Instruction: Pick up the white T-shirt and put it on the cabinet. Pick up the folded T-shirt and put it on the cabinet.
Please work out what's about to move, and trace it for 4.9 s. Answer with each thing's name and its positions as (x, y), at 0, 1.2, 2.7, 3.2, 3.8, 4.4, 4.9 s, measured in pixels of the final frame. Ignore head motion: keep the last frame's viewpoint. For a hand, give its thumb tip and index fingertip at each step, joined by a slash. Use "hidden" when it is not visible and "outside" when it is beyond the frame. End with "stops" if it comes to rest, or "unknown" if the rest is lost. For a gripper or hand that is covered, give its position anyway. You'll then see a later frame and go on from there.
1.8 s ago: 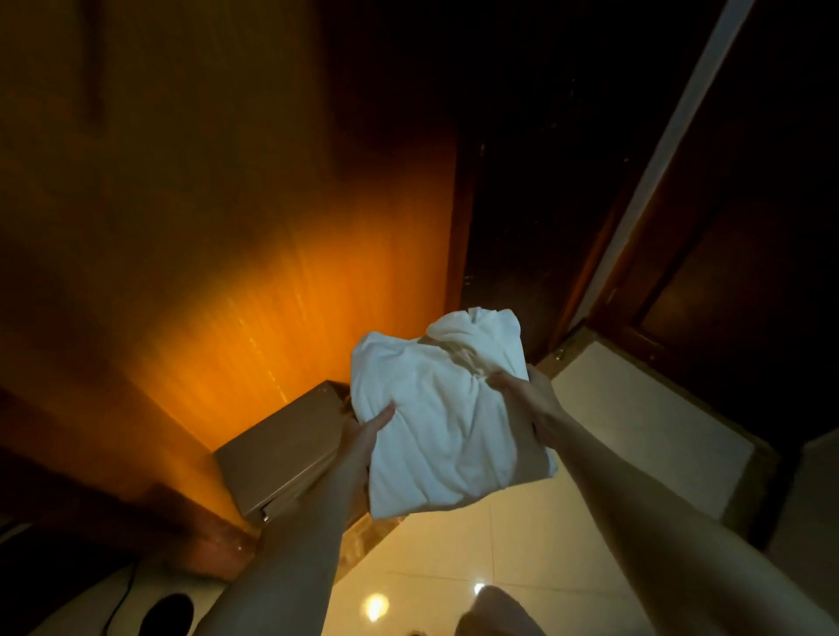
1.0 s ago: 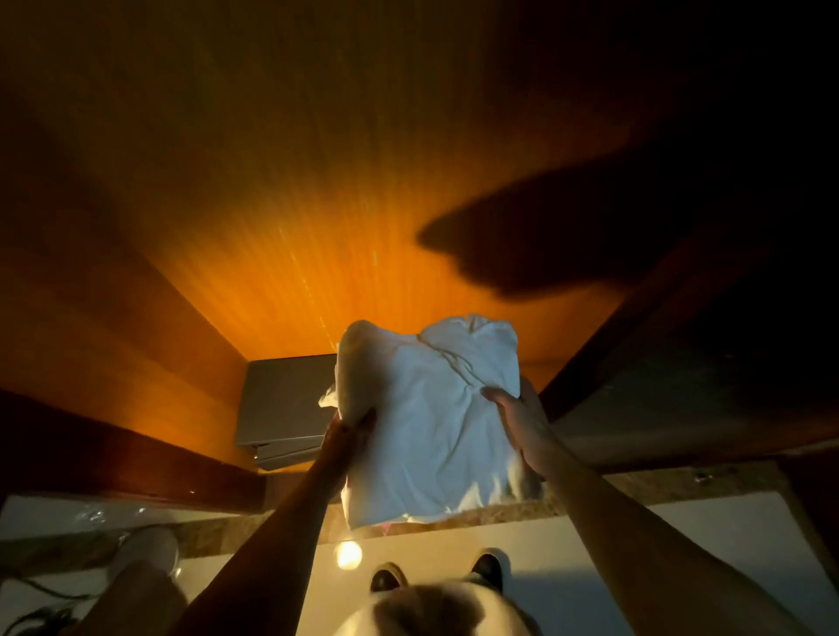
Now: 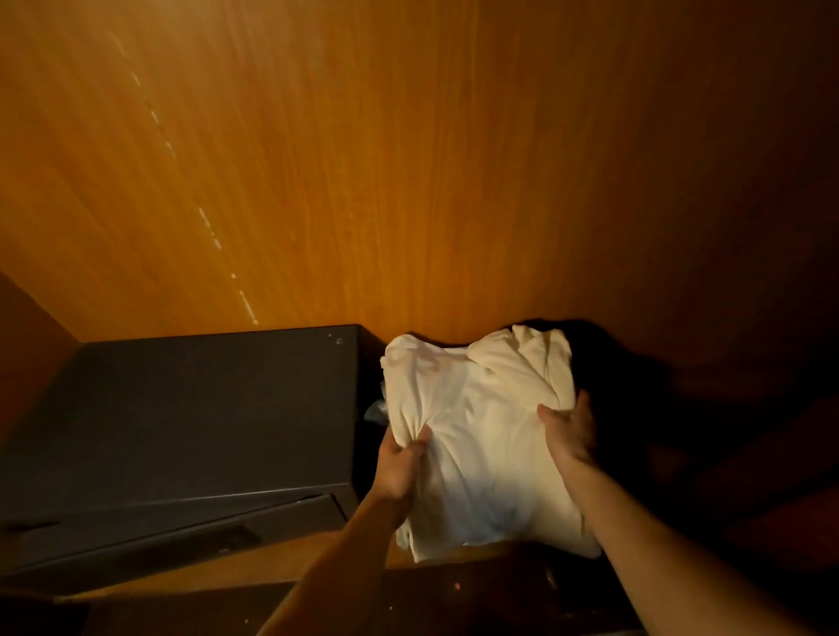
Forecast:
folded white T-shirt: (485, 443) (466, 460) (494, 420) (494, 420) hidden hidden hidden
left hand: (429, 428)/(420, 417) (468, 449)/(451, 402) unknown
right hand: (542, 405)/(584, 390) (467, 438)/(479, 397) unknown

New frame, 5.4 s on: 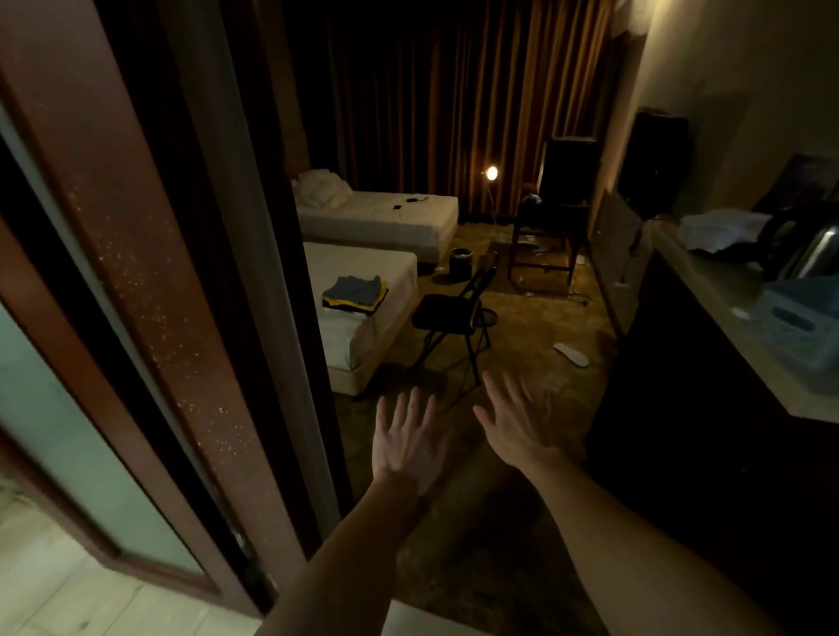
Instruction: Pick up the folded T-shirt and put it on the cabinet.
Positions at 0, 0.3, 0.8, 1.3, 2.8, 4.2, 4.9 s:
left hand: (453, 429)/(433, 389) (438, 362)/(421, 336) (436, 308)/(421, 291) (438, 277)/(420, 271) (374, 241)/(359, 243) (352, 292)/(343, 301) (357, 293)/(346, 295)
right hand: (476, 403)/(488, 367) (460, 339)/(470, 313) (458, 290)/(464, 271) (457, 261)/(458, 245) (387, 228)/(382, 222) (359, 282)/(357, 276) (358, 282)/(358, 280)

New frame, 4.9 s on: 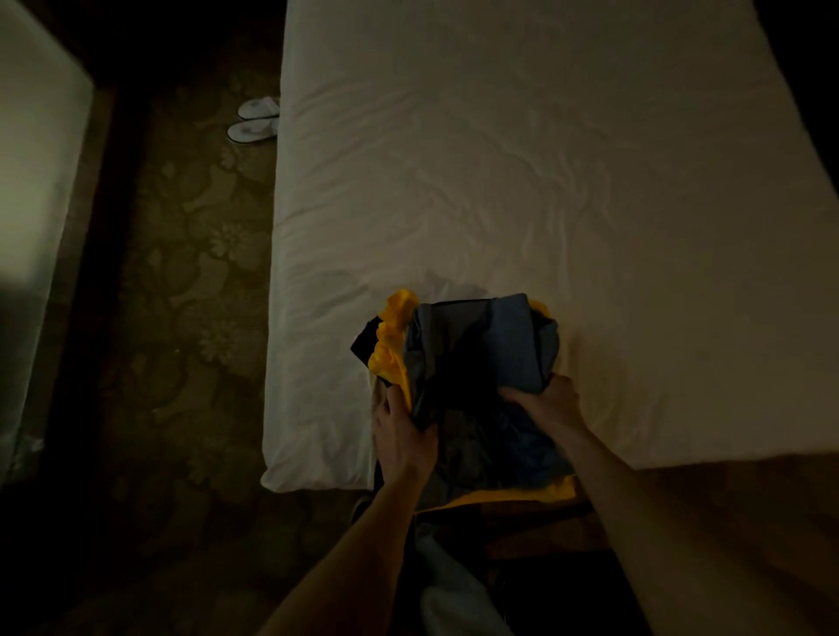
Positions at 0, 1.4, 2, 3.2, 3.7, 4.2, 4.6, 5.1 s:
folded blue and yellow clothes stack: (472, 397) (476, 405) (456, 408) (389, 451) (369, 407) outside hidden hidden
left hand: (432, 422)/(407, 389) (435, 418)/(416, 399) (366, 408)/(366, 388) (353, 456)/(342, 440) (294, 418)/(290, 389) outside unknown
right hand: (501, 390)/(518, 383) (529, 395)/(536, 367) (526, 382)/(543, 332) (419, 468)/(422, 465) (422, 403)/(425, 395) (115, 281)/(148, 252) unknown

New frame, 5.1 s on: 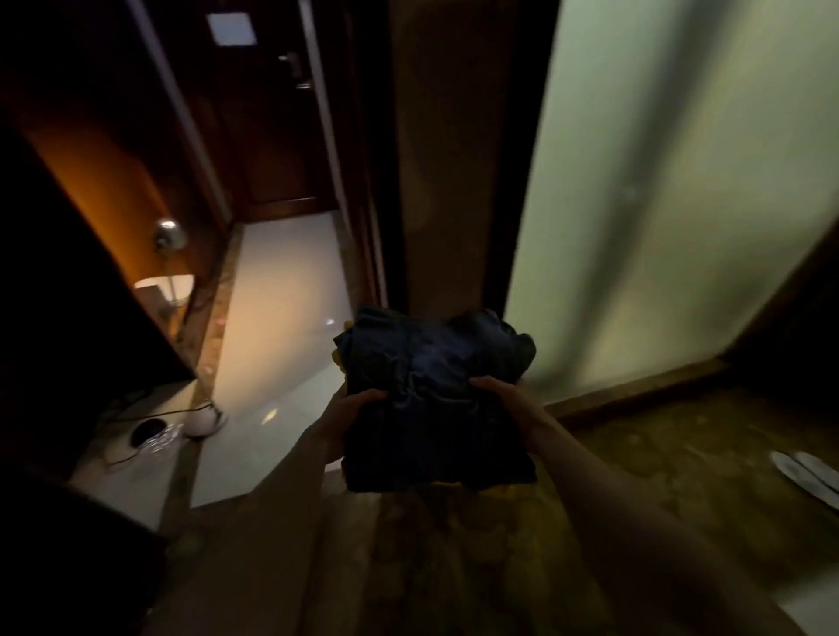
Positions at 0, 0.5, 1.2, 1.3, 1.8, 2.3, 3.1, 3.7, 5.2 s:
folded blue and yellow clothes stack: (435, 400) (285, 355) (223, 272) (218, 264) (210, 224) (237, 190) (217, 153) (205, 143) (126, 192)
left hand: (393, 397)/(387, 382) (245, 354)/(246, 356) (191, 272)/(189, 280) (186, 260)/(187, 273) (179, 216)/(179, 228) (212, 178)/(205, 193) (198, 147)/(194, 164) (191, 146)/(185, 154) (121, 199)/(113, 204)
right hand: (464, 381)/(471, 373) (308, 332)/(317, 326) (237, 250)/(251, 254) (230, 241)/(246, 245) (219, 201)/(236, 203) (247, 173)/(257, 179) (222, 138)/(229, 145) (208, 132)/(213, 138) (131, 191)/(129, 189)

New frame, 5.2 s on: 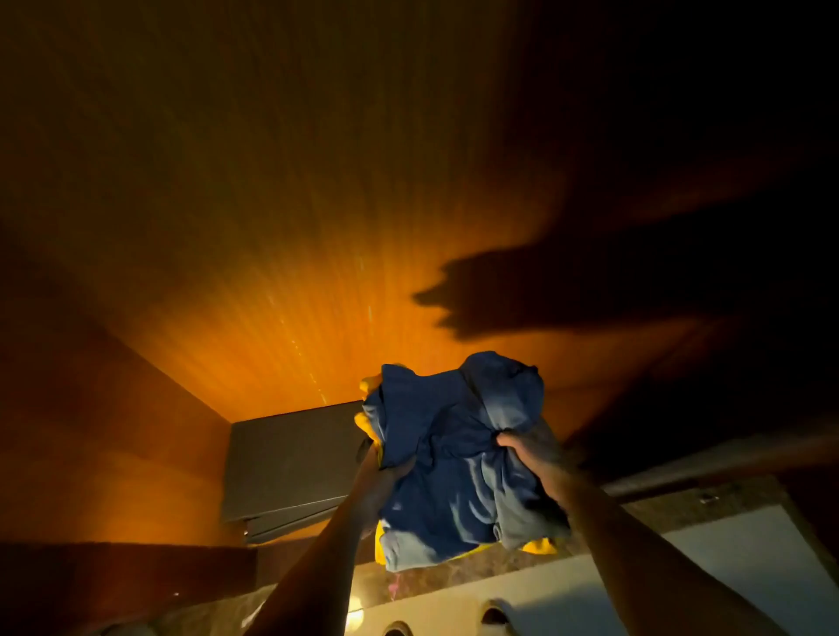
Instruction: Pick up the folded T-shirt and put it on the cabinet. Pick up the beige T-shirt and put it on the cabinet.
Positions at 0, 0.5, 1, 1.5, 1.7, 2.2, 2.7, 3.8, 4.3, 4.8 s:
folded blue and yellow clothes stack: (458, 459) (457, 453) (446, 458) (446, 469) (445, 473) (441, 461) (440, 465) (439, 476) stops
left hand: (422, 458)/(411, 434) (432, 451)/(421, 435) (422, 454)/(412, 442) (428, 457)/(405, 441) (443, 457)/(441, 435) (438, 457)/(422, 432) (440, 459)/(424, 434) (412, 408)/(385, 359) unknown
right hand: (501, 446)/(504, 441) (475, 439)/(485, 427) (463, 446)/(469, 431) (460, 438)/(485, 424) (452, 438)/(450, 422) (447, 443)/(455, 422) (447, 446)/(455, 423) (422, 381)/(434, 336) (285, 382)/(315, 287) outside

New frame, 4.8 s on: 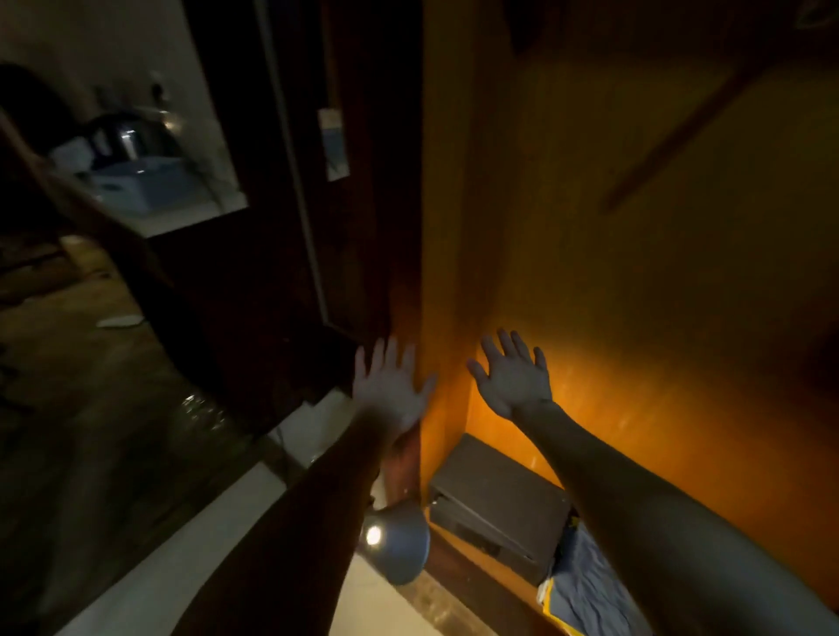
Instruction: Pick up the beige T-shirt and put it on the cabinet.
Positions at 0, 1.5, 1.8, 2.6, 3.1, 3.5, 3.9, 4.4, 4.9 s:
left hand: (435, 369)/(408, 339) outside outside outside outside outside outside outside outside
right hand: (471, 357)/(483, 328) outside outside outside outside outside outside outside outside

